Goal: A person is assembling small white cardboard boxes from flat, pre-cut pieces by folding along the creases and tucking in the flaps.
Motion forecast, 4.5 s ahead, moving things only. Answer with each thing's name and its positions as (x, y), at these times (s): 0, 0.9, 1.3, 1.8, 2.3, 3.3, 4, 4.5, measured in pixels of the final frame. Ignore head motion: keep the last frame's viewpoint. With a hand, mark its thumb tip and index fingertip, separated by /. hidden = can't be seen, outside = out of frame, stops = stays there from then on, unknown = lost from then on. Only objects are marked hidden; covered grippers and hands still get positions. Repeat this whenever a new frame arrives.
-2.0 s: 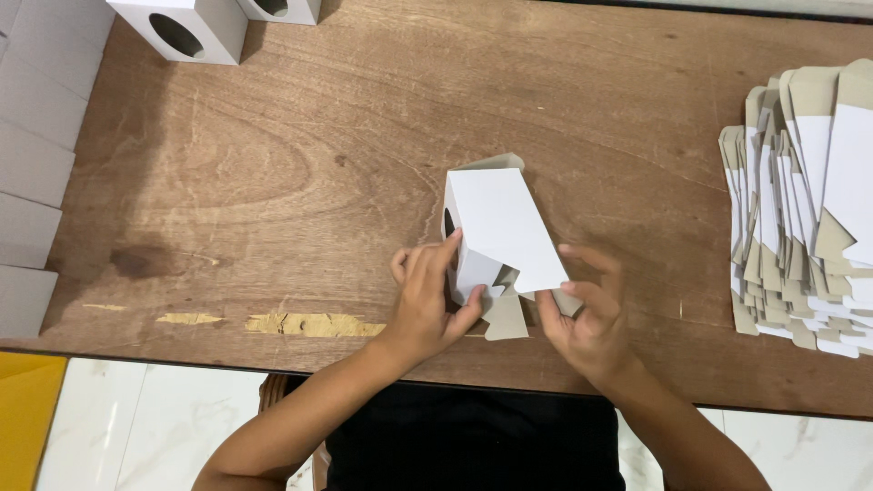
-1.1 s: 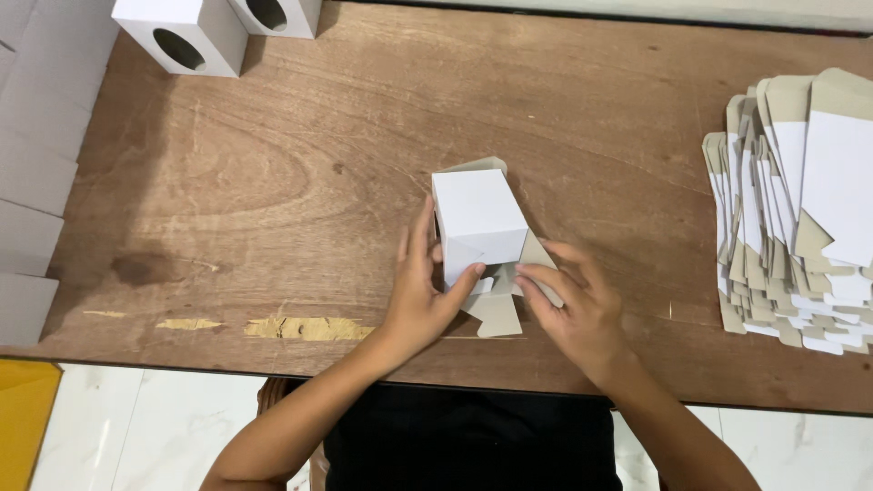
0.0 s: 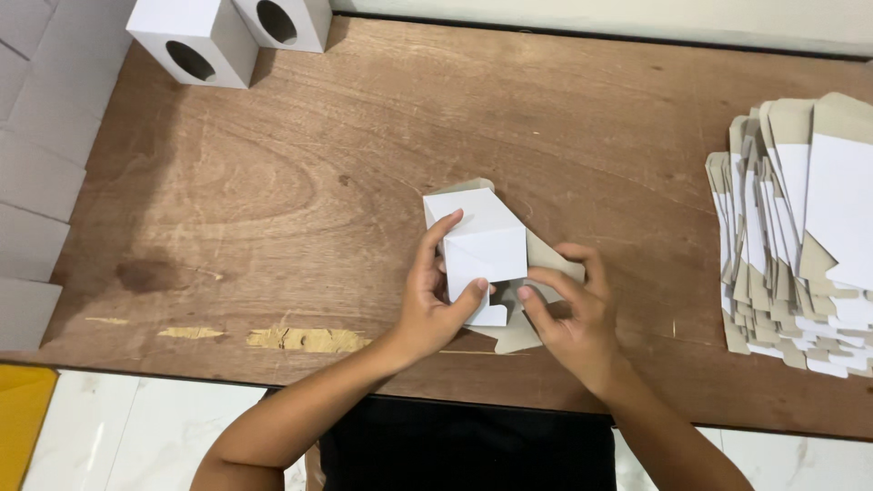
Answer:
left hand: (486, 284)/(459, 211) (489, 292)/(471, 228) (486, 286)/(458, 222) (488, 294)/(471, 233) stops
right hand: (526, 286)/(527, 277) (524, 285)/(544, 289) (525, 282)/(552, 292) (535, 275)/(525, 277) (533, 286)/(511, 299) (532, 281)/(509, 292) stops

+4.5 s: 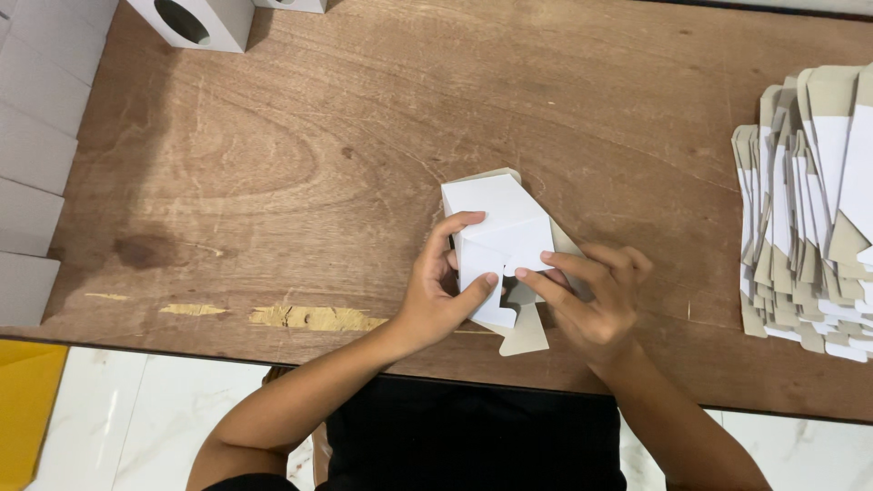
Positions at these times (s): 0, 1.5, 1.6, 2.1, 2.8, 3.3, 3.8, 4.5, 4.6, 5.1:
white cardboard box with oval window: (499, 244) (500, 240) (501, 240) (500, 238) (498, 229) (482, 215) (480, 216) (486, 216) stops
left hand: (494, 278)/(481, 217) (492, 269)/(474, 201) (494, 269)/(473, 198) (494, 269)/(463, 193) (494, 280)/(451, 194) (482, 260)/(430, 190) (482, 254)/(420, 185) (483, 258)/(434, 187) (483, 260)/(436, 189) (483, 264)/(441, 195)
right hand: (545, 266)/(520, 273) (534, 272)/(525, 290) (533, 273)/(526, 290) (526, 277)/(524, 294) (559, 281)/(522, 264) (559, 308)/(526, 268) (531, 274)/(526, 257) (532, 269)/(514, 263) (514, 277)/(507, 258) (507, 278)/(502, 259)

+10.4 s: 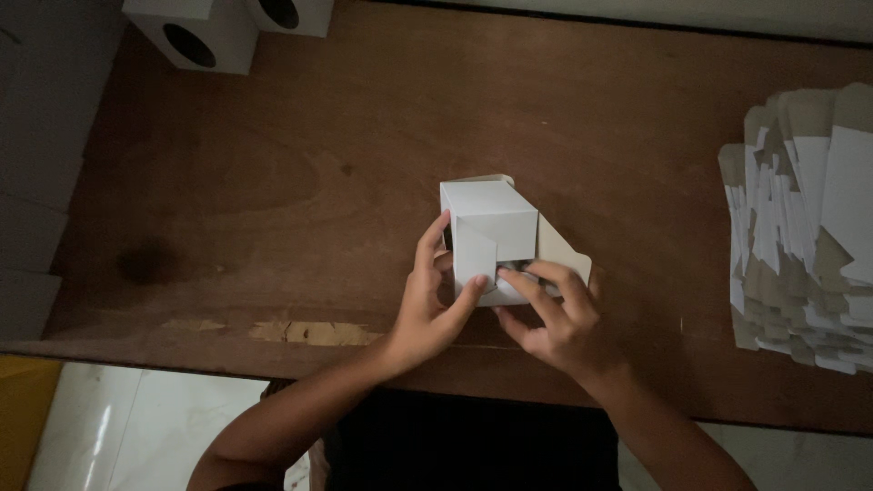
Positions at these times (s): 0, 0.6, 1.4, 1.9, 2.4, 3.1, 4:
right hand: (497, 306)/(505, 275) (496, 306)/(511, 271) (497, 305)/(501, 275) (500, 303)/(500, 282) (502, 301)/(503, 292) (505, 304)/(503, 290) (522, 296)/(550, 273)

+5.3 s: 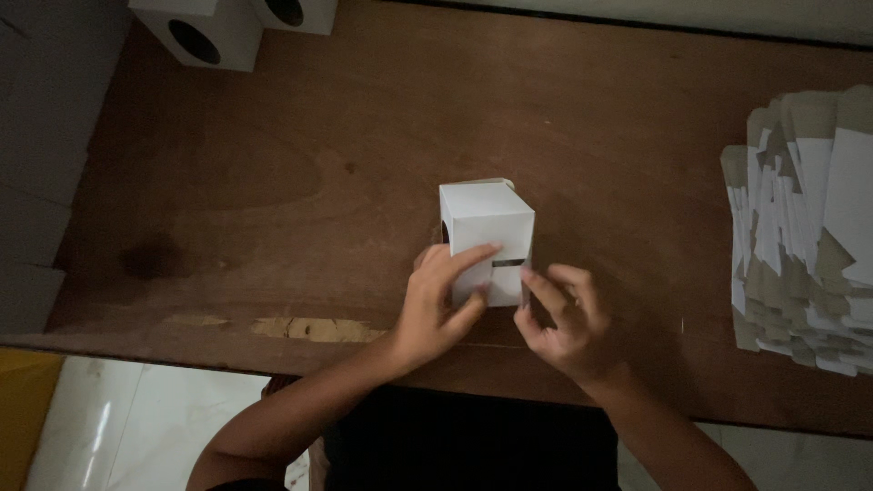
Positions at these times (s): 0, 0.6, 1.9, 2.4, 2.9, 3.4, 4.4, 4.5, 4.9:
left hand: (483, 294)/(495, 249) (482, 283)/(475, 227) (498, 293)/(485, 231) (495, 290)/(487, 236) (494, 291)/(485, 241) (492, 288)/(487, 241) (495, 294)/(495, 242) stops
right hand: (522, 300)/(525, 271) (514, 298)/(507, 276) (499, 310)/(509, 270) (504, 307)/(511, 270) (503, 306)/(509, 275) (506, 304)/(512, 273) (509, 298)/(517, 267) stops

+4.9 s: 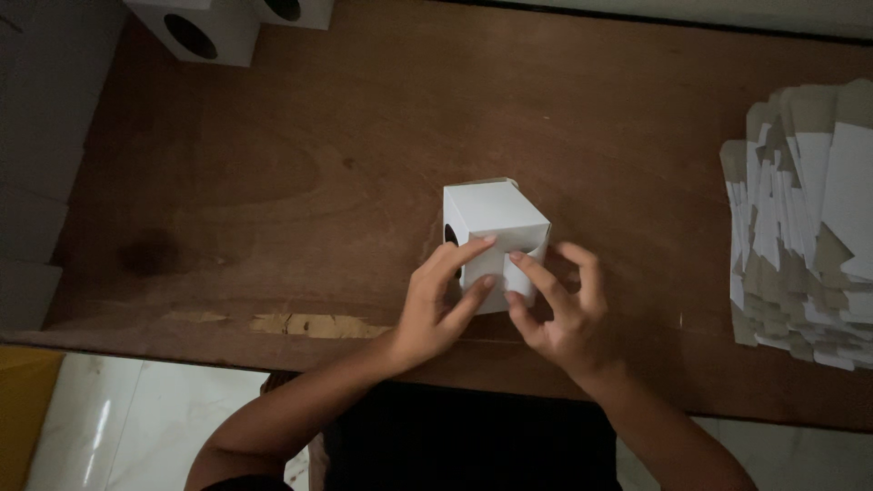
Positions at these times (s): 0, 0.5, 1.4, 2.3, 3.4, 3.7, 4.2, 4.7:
white cardboard box with oval window: (495, 244) (496, 244) (485, 238) (509, 246) (524, 237) stops
left hand: (491, 281)/(494, 235) (491, 280)/(496, 239) (493, 289)/(480, 228) (491, 302)/(515, 274) (496, 286)/(489, 250) (456, 276)/(473, 285) (480, 271)/(485, 255) (490, 280)/(490, 278)
right hand: (510, 294)/(515, 258) (509, 291)/(516, 254) (509, 289)/(544, 233) (520, 328)/(576, 238) (501, 288)/(534, 282) (501, 292)/(510, 287) (507, 285)/(516, 278) (504, 288)/(512, 279)

